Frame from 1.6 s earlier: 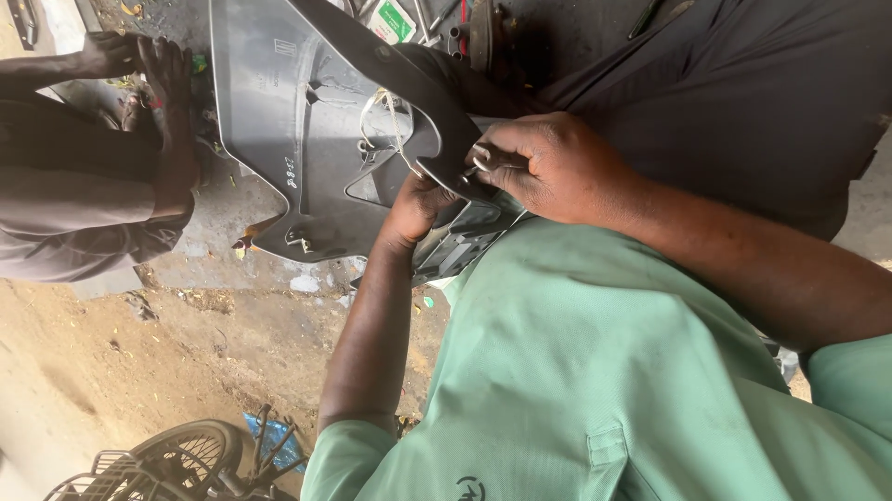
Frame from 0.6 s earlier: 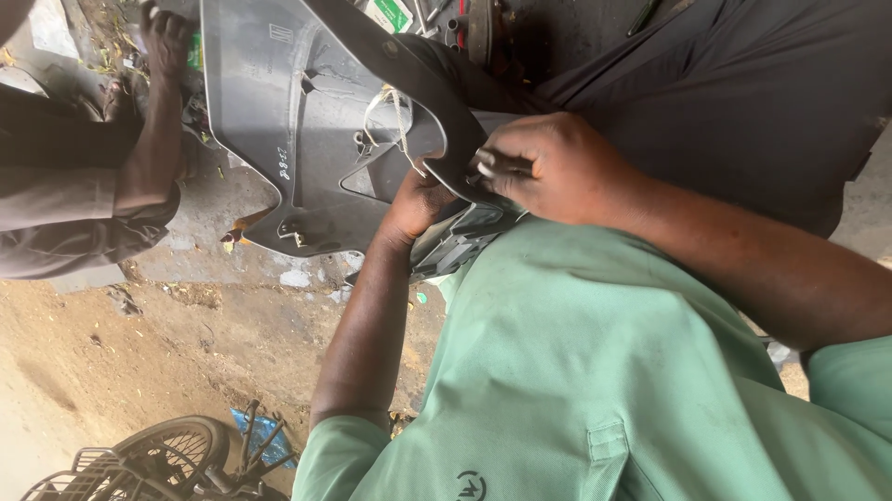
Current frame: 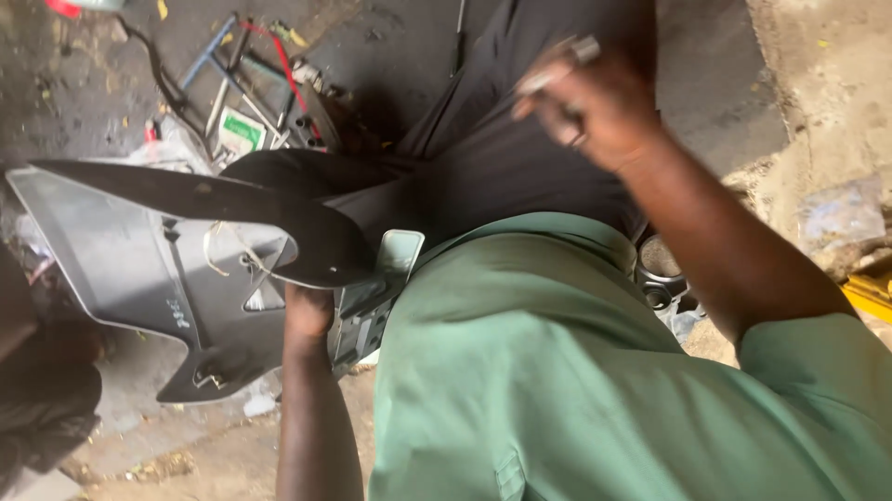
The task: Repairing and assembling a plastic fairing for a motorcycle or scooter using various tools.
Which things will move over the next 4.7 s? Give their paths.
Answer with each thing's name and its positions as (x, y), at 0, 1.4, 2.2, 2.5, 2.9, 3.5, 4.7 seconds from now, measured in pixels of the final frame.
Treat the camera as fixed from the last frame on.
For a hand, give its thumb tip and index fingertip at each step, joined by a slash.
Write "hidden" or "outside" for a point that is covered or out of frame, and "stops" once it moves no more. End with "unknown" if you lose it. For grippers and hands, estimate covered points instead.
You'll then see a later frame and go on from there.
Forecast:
grey plastic fairing: (209, 271) (228, 261) (209, 293) (176, 304) (174, 271) (202, 261) (304, 186)
small silver wrench: (560, 67) hidden outside (450, 102) (439, 172) hidden (384, 54)
small cream clip: hidden (365, 228) (295, 245) (330, 252) (419, 182) (704, 31) hidden
left hand: (329, 265)/(335, 257) (364, 228)/(370, 233) (290, 251)/(305, 253) (320, 261)/(320, 255) (378, 287)/(366, 253) (384, 268)/(348, 223) unknown
right hand: (549, 89)/(526, 101) (740, 150)/(759, 170) outside (411, 99)/(408, 84) (430, 186)/(406, 178) outside (295, 69)/(281, 43)

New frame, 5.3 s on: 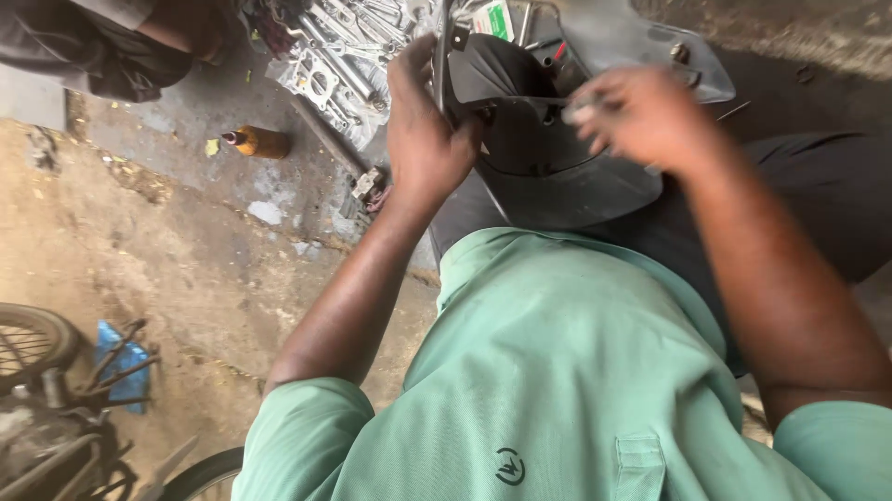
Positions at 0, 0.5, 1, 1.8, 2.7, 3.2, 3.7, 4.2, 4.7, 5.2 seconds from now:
grey plastic fairing: (571, 139) (593, 167) (592, 143) (601, 121) (596, 98) (599, 105) (588, 92) (578, 77) (574, 92) (552, 81)
small silver wrench: (580, 113) (544, 50) (532, 103) (508, 143) (497, 140) (490, 155) (501, 153) (501, 156) (494, 152) (496, 159)
left hand: (470, 109)/(423, 38) (471, 140)/(439, 77) (481, 162)/(440, 88) (498, 169)/(443, 98) (503, 189)/(459, 126) (480, 103)/(470, 110) (474, 126)/(462, 127) (480, 141)/(387, 92) (469, 159)/(457, 132) (477, 172)/(465, 153)
right hand: (592, 108)/(583, 88) (529, 57)/(544, 45) (546, 97)/(531, 93) (509, 145)/(513, 134) (526, 180)/(513, 146) (503, 176)/(505, 155) (512, 170)/(487, 148) (507, 171)/(490, 152) (504, 168)/(482, 145) (523, 154)/(487, 148)

